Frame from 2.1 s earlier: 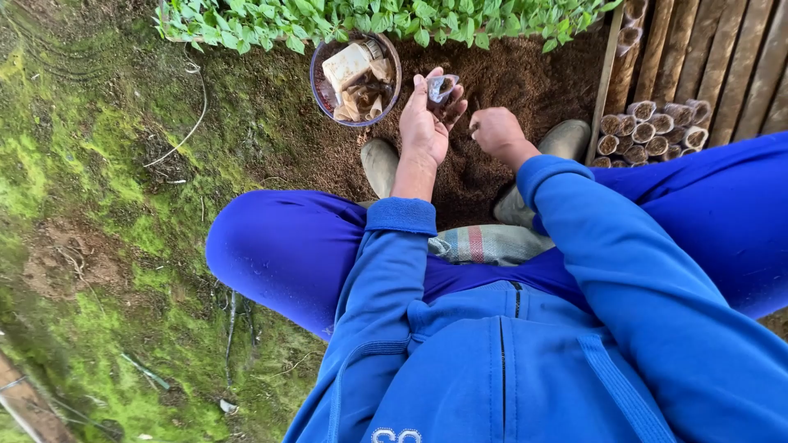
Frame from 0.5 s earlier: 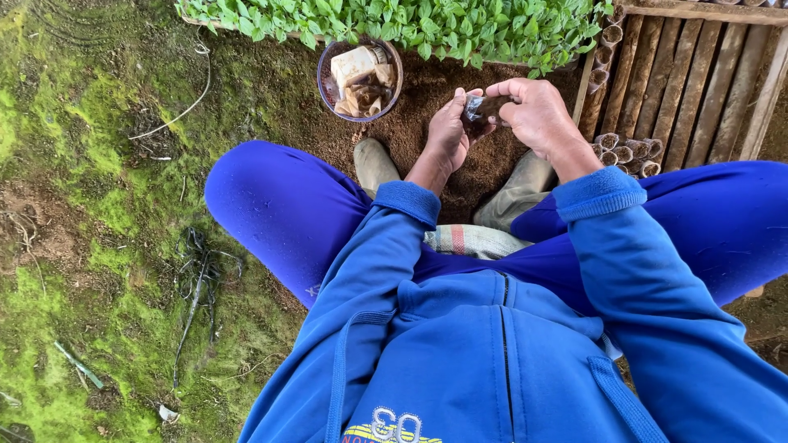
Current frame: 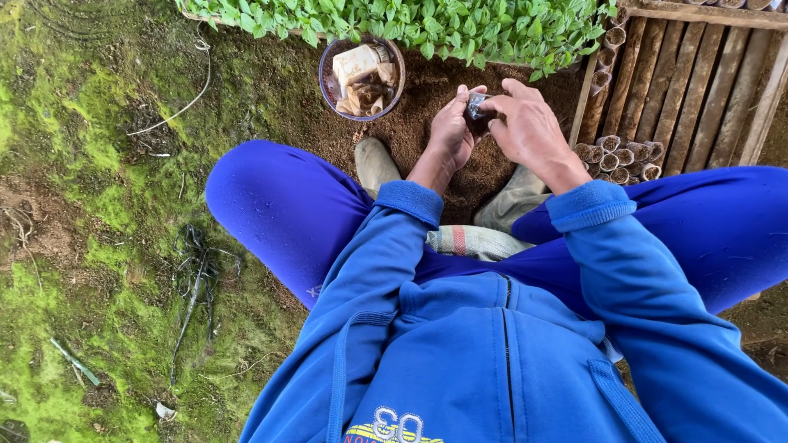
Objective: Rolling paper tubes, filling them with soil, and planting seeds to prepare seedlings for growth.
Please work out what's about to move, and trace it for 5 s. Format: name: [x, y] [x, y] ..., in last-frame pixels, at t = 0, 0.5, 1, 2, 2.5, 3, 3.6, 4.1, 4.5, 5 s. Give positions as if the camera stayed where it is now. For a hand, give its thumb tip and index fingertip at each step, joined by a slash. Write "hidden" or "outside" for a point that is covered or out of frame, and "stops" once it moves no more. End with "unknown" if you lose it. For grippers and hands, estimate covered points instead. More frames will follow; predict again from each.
soil-filled seedling tube: [479, 108] [482, 108] [483, 105] [490, 97] [478, 100] [480, 92] [473, 107] [483, 108] stops
right hand: [501, 128]/[485, 108] [490, 125]/[484, 105] [488, 119]/[490, 105] [494, 107]/[489, 95] [508, 95]/[504, 88] [481, 152]/[485, 132] [494, 139]/[491, 132] [517, 111]/[505, 92] [522, 124]/[496, 97] [504, 114]/[505, 89]

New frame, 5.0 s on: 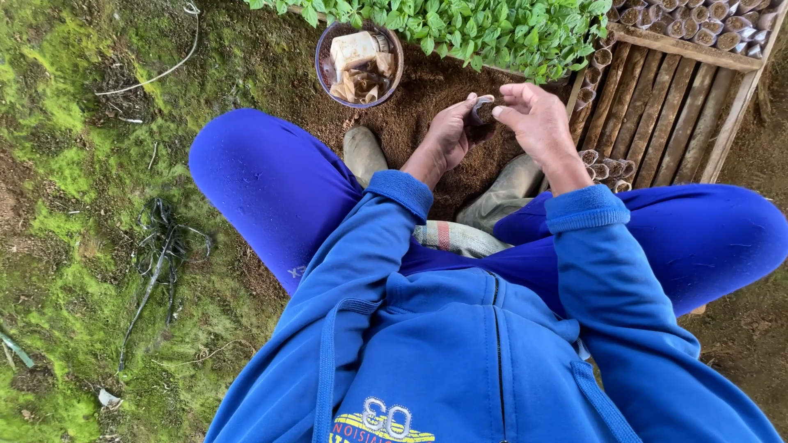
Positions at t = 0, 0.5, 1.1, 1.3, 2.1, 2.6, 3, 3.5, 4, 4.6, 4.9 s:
soil-filled seedling tube: [481, 112] [489, 113] [489, 117] [491, 118] [470, 111] [476, 112] [474, 115] [468, 128] [481, 126] stops
left hand: [472, 95]/[490, 98] [485, 92]/[496, 98] [480, 96]/[493, 97] [482, 98]/[495, 100] [456, 90]/[471, 88] [460, 95]/[473, 94] [463, 96]/[475, 97] [460, 105]/[468, 109] [469, 103]/[479, 108] [477, 107]/[490, 112] [476, 104]/[491, 111]
right hand: [499, 114]/[502, 90] [500, 110]/[500, 96] [499, 111]/[497, 100] [495, 113]/[496, 100] [500, 105]/[497, 98] [483, 166]/[496, 148] [480, 162]/[477, 156] [517, 124]/[515, 113] [506, 126]/[499, 105] [486, 125]/[491, 111] [490, 123]/[497, 106]

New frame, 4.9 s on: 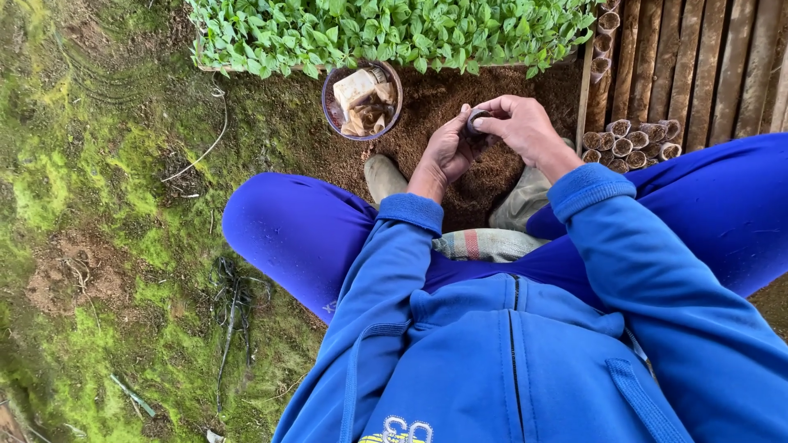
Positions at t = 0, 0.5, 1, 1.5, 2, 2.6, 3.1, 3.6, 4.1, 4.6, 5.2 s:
soil-filled seedling tube: [475, 126] [477, 128] [475, 130] [473, 132] [472, 135] [471, 135] [474, 138] [476, 132] [486, 112] [551, 116] [607, 120]
left hand: [465, 106]/[483, 107] [468, 106]/[486, 108] [467, 107]/[485, 110] [465, 113]/[484, 114] [465, 115]/[483, 113] [461, 113]/[480, 113] [465, 116]/[484, 116] [472, 109]/[481, 120] [461, 108]/[486, 126] [487, 113]/[498, 130] [494, 145]/[494, 159]
right hand: [477, 124]/[481, 105] [482, 121]/[485, 107] [484, 119]/[484, 111] [474, 133]/[478, 118] [466, 147]/[474, 121] [472, 139]/[473, 117] [465, 138]/[473, 126] [478, 145]/[470, 119] [478, 121]/[480, 102] outside [596, 118]/[613, 117]

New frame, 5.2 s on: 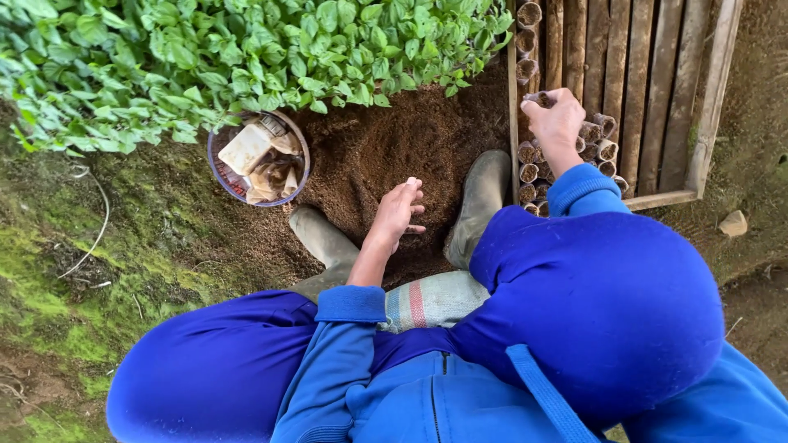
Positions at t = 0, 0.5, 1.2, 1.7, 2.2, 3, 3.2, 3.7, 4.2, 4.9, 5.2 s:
tan paper sleeve: hidden hidden hidden hidden hidden hidden hidden [331, 135] [364, 163] [362, 185] [371, 182]
left hand: [412, 180]/[419, 184] [404, 184]/[411, 186] [413, 190]/[415, 187] [583, 332]/[633, 309] unknown
right hand: [525, 104]/[544, 98] [517, 102]/[530, 98] [529, 112]/[542, 103] [518, 89]/[520, 78] [408, 145]/[417, 141] [288, 155]/[280, 148] [293, 151]/[295, 149] [337, 137]/[342, 132] [368, 161]/[376, 162] [373, 188]/[375, 180] [373, 189]/[374, 182]

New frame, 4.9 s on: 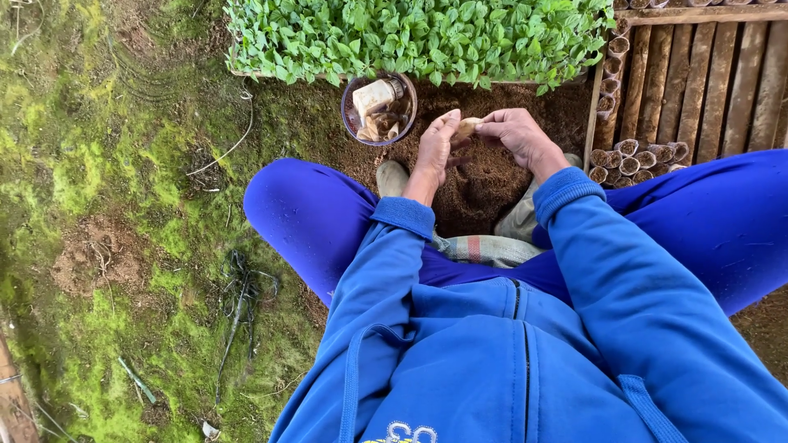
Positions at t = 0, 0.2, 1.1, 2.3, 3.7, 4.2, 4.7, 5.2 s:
tan paper sleeve: [465, 128] [472, 129] [465, 134] [463, 126] [401, 132] hidden hidden hidden
tan paper sleeve: hidden hidden hidden hidden hidden [386, 118] [457, 132] [477, 150]
left hand: [458, 113]/[459, 117] [465, 124]/[464, 126] [455, 123]/[459, 127] [451, 120]/[457, 124] [402, 136]/[401, 135] [395, 116]/[394, 120] [456, 142]/[454, 136] [460, 151]/[466, 155]
right hand: [476, 128]/[478, 125] [475, 130]/[476, 128] [477, 129]/[474, 119] [465, 137]/[462, 130] [470, 161]/[470, 155] [472, 153]/[469, 148] [469, 116]/[468, 110] [482, 143]/[477, 143]

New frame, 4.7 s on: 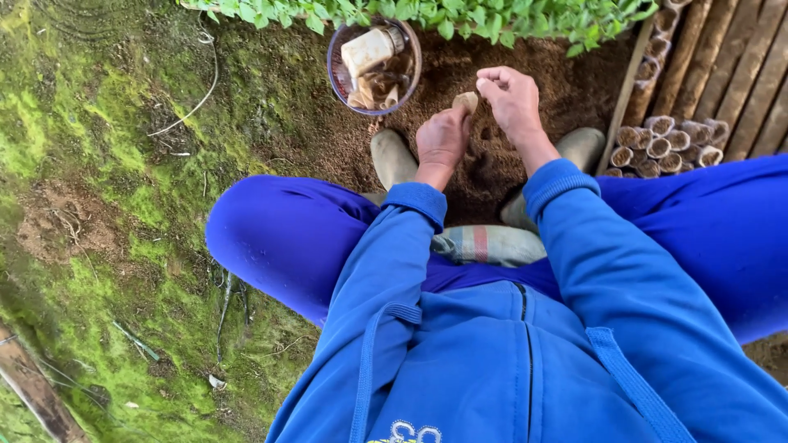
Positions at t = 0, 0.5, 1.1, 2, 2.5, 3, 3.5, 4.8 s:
tan paper sleeve: [465, 103] [489, 127] [490, 125] [480, 127] [479, 126] [476, 123] [475, 123] [478, 133]
left hand: [463, 116]/[461, 108] [469, 128]/[475, 132] [476, 127]/[485, 127] [463, 109]/[473, 114] [465, 113]/[477, 113] [460, 111]/[463, 114] [466, 107]/[468, 108] [476, 106]/[480, 104]
right hand: [481, 87]/[479, 79] [495, 120]/[489, 119] [496, 126]/[493, 118] [490, 125]/[488, 116] [485, 125]/[486, 115] [488, 160]/[495, 138] [501, 137]/[499, 130] [501, 146]/[479, 134]

